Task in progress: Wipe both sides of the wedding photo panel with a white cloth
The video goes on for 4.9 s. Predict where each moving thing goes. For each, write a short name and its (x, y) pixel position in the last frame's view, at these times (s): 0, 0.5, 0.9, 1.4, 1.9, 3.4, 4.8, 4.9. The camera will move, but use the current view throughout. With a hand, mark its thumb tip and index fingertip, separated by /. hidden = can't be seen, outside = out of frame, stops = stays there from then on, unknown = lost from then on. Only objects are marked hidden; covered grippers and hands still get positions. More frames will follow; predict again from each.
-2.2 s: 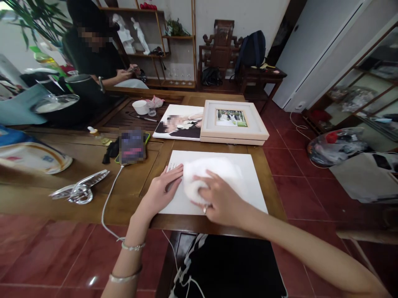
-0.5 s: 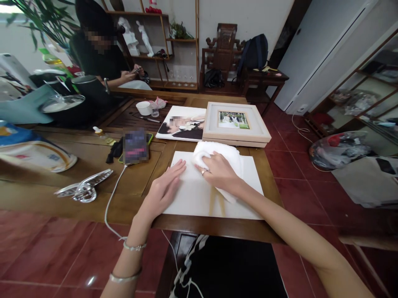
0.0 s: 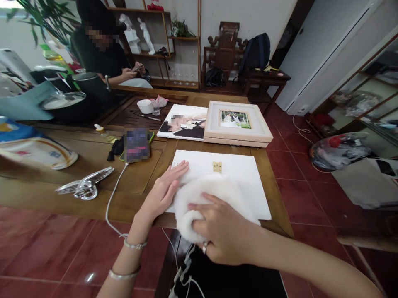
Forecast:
white cloth: (211, 207) (214, 164) (201, 159) (241, 163) (263, 206) (248, 176) (241, 167) (240, 168)
right hand: (199, 239)/(196, 234) (195, 163)/(203, 169) (183, 159)/(191, 165) (231, 157)/(234, 164) (253, 224)/(260, 229) (239, 177)/(245, 186) (230, 157)/(231, 165) (228, 160)/(231, 169)

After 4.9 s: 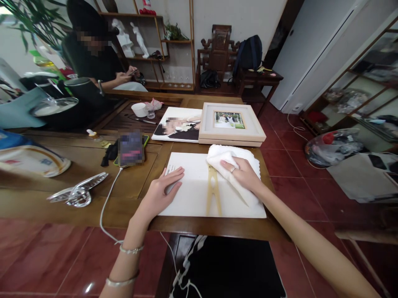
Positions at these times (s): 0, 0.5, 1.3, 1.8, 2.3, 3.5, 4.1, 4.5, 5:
white cloth: (234, 168) (230, 199) (216, 168) (217, 200) (212, 166) (204, 172) (212, 185) (206, 164) (200, 159)
left hand: (182, 183)/(187, 175) (182, 183)/(187, 175) (182, 183)/(187, 175) (182, 184)/(187, 175) (181, 183)/(187, 174) (175, 184)/(180, 163) (179, 180)/(184, 167) (180, 182)/(186, 170) (180, 182)/(186, 171)
right hand: (222, 160)/(226, 169) (218, 219)/(222, 220) (207, 174)/(220, 182) (202, 219)/(204, 221) (197, 166)/(210, 173) (184, 178)/(194, 184) (198, 199)/(214, 201) (189, 156)/(197, 164) (185, 152)/(190, 159)

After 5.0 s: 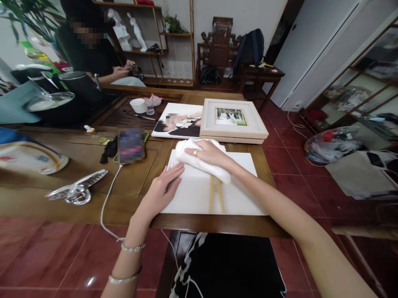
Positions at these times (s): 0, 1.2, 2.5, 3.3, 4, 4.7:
white cloth: (202, 156) (253, 200) (248, 186) (247, 203) (229, 174) (223, 168)
right hand: (187, 149)/(192, 156) (244, 210)/(252, 213) (236, 181)/(246, 192) (229, 216)/(240, 226) (217, 191)/(215, 193) (219, 185)/(209, 186)

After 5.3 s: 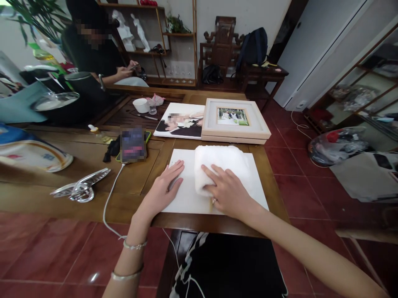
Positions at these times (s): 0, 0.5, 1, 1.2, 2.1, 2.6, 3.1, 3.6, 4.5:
white cloth: (221, 171) (220, 175) (216, 180) (217, 206) (211, 200) (214, 167) (202, 200) (214, 164) (236, 160)
left hand: (183, 179)/(187, 165) (183, 179)/(187, 165) (183, 179)/(188, 165) (182, 179)/(188, 165) (179, 179)/(188, 165) (183, 178)/(188, 165) (171, 182)/(184, 162) (182, 180)/(189, 171) (183, 180)/(189, 171)
right hand: (212, 195)/(204, 191) (208, 200)/(200, 192) (200, 206)/(195, 199) (199, 239)/(194, 234) (190, 232)/(186, 225) (199, 188)/(192, 181) (189, 237)/(183, 231) (198, 174)/(198, 174) (226, 162)/(227, 169)

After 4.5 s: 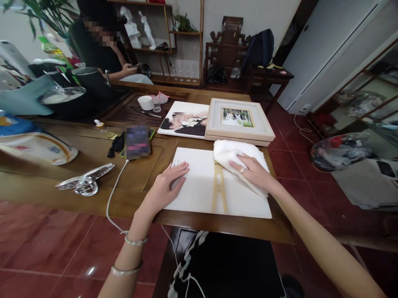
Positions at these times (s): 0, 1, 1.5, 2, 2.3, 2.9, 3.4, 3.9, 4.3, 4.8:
white cloth: (240, 161) (253, 172) (258, 190) (260, 208) (258, 200) (261, 195) (255, 193) (256, 194) (266, 192) (251, 185)
right hand: (229, 162)/(230, 169) (241, 179)/(241, 184) (245, 203)/(248, 211) (248, 230)/(251, 238) (248, 208)/(248, 212) (244, 210)/(247, 215) (243, 209)/(247, 206) (255, 218)/(247, 220) (278, 219)/(265, 229) (249, 211)/(234, 207)

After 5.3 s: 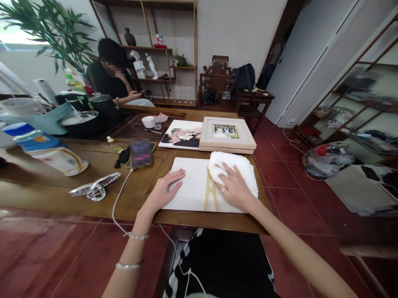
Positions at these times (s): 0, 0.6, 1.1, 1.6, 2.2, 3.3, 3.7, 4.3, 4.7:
white cloth: (233, 171) (218, 198) (212, 172) (212, 175) (208, 200) (204, 195) (204, 165) (220, 163) (238, 172)
right hand: (219, 184)/(215, 183) (200, 226)/(197, 220) (195, 192)/(193, 187) (197, 191)/(195, 187) (188, 226)/(188, 220) (189, 221)/(184, 215) (185, 166)/(184, 166) (202, 162)/(202, 165) (228, 188)/(224, 185)

